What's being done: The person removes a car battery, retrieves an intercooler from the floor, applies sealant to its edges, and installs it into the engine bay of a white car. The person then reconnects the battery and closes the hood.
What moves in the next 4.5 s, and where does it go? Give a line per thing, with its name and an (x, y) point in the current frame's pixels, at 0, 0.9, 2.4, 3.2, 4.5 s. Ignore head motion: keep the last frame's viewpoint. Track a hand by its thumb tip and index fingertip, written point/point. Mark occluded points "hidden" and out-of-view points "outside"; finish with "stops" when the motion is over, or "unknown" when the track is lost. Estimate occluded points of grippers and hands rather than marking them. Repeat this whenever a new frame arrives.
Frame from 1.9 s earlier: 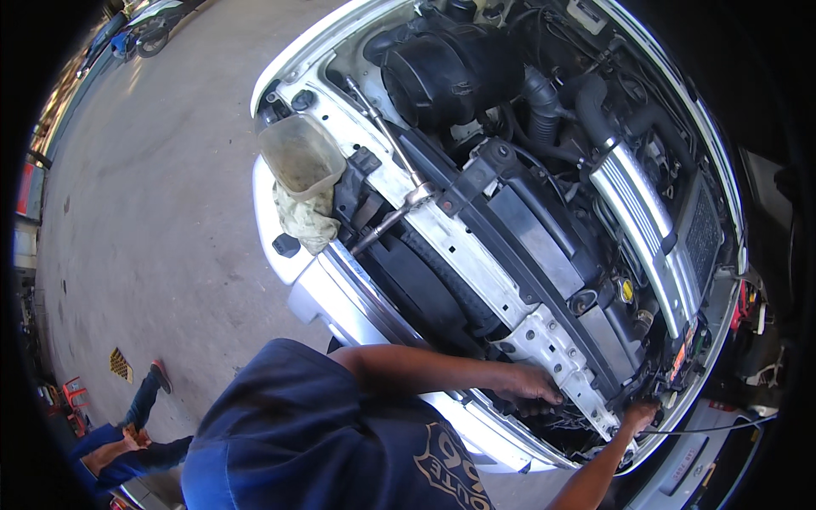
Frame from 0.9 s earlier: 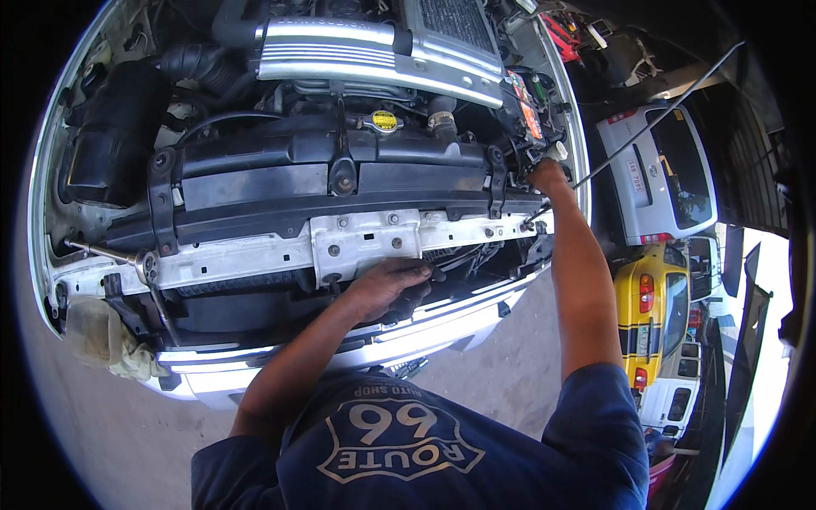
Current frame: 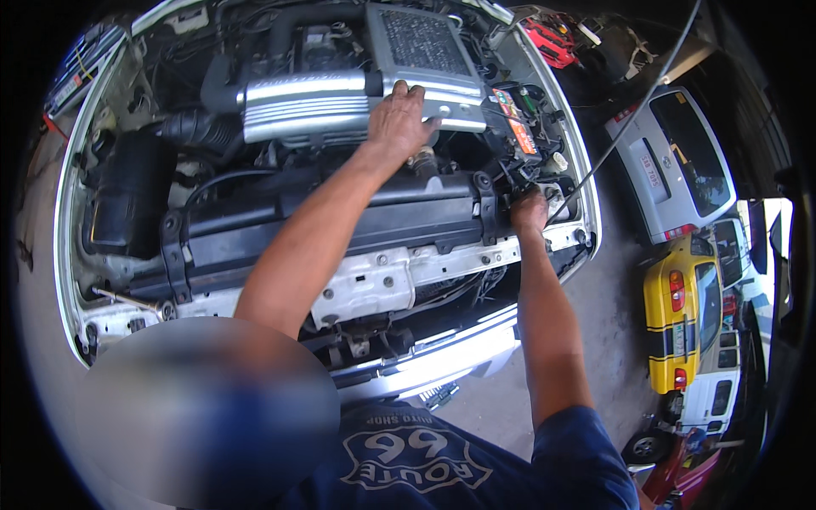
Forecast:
left hand: (436, 127)/(418, 105) (439, 131)/(426, 99) (411, 131)/(391, 99) (501, 148)/(489, 143) (484, 147)/(485, 157)
right hand: (521, 193)/(527, 193) (526, 197)/(530, 193) (519, 207)/(514, 199) (532, 183)/(534, 175) (528, 186)/(530, 176)

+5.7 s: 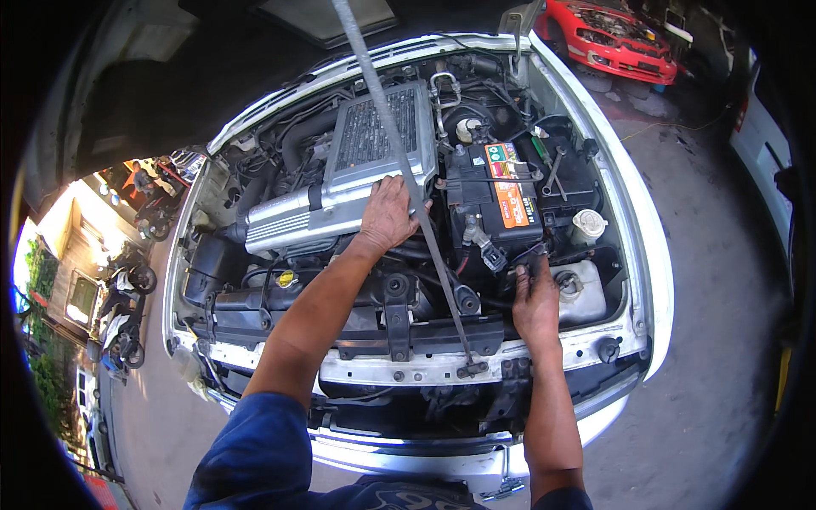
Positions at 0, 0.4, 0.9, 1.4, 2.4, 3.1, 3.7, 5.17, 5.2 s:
left hand: (426, 205)/(410, 192) (426, 192)/(412, 186) (437, 352)/(440, 343) (581, 498)/(580, 493) (525, 432)/(508, 432) (685, 272)/(682, 272) (629, 437)/(625, 430) (405, 215)/(420, 219) (399, 218)/(415, 221)
right hand: (520, 269)/(525, 260) (519, 285)/(526, 278) (571, 479)/(569, 474) outside (700, 418)/(700, 414) (697, 273)/(690, 276) (623, 136)/(613, 141) (415, 123)/(419, 127) (414, 124)/(418, 128)

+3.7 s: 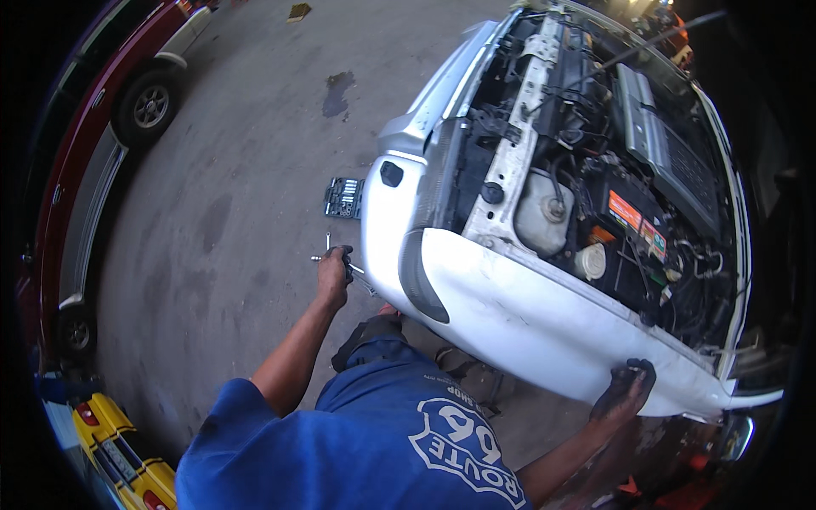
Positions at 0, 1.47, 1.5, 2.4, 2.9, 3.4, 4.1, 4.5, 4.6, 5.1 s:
left hand: (346, 248)/(354, 252) (630, 149)/(626, 160) (629, 145)/(625, 158) (635, 144)/(632, 159) (598, 165)/(591, 159) (553, 144)/(553, 130) (554, 151)/(549, 137) (558, 151)/(552, 142) (559, 149)/(553, 142) (559, 142)/(554, 141)
right hand: (645, 372)/(643, 361) (689, 227)/(686, 229) (689, 226)/(685, 228) (695, 232)/(690, 230) (699, 239)/(693, 238) (702, 242)/(697, 237) (717, 243)/(712, 242) (661, 159)/(661, 154) (638, 146)/(638, 143) (576, 142)/(578, 135)

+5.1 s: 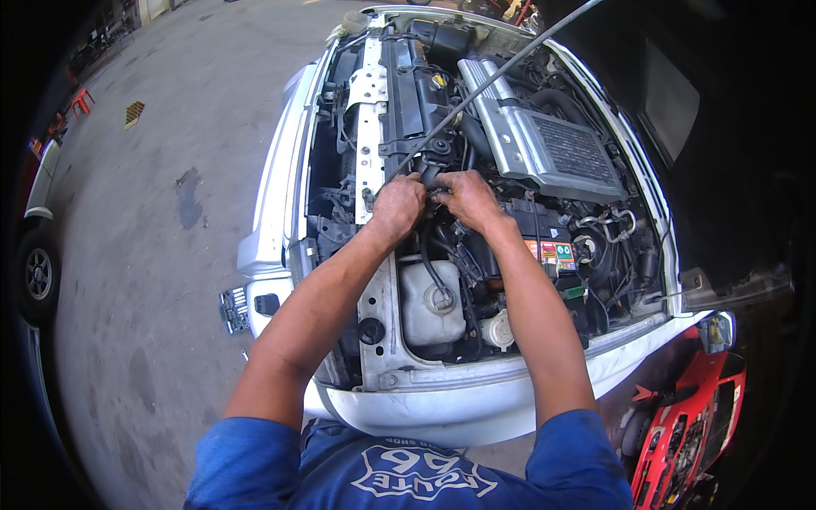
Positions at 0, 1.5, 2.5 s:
right hand: (439, 197)/(438, 186) (432, 201)/(436, 194) (558, 167)/(541, 191)

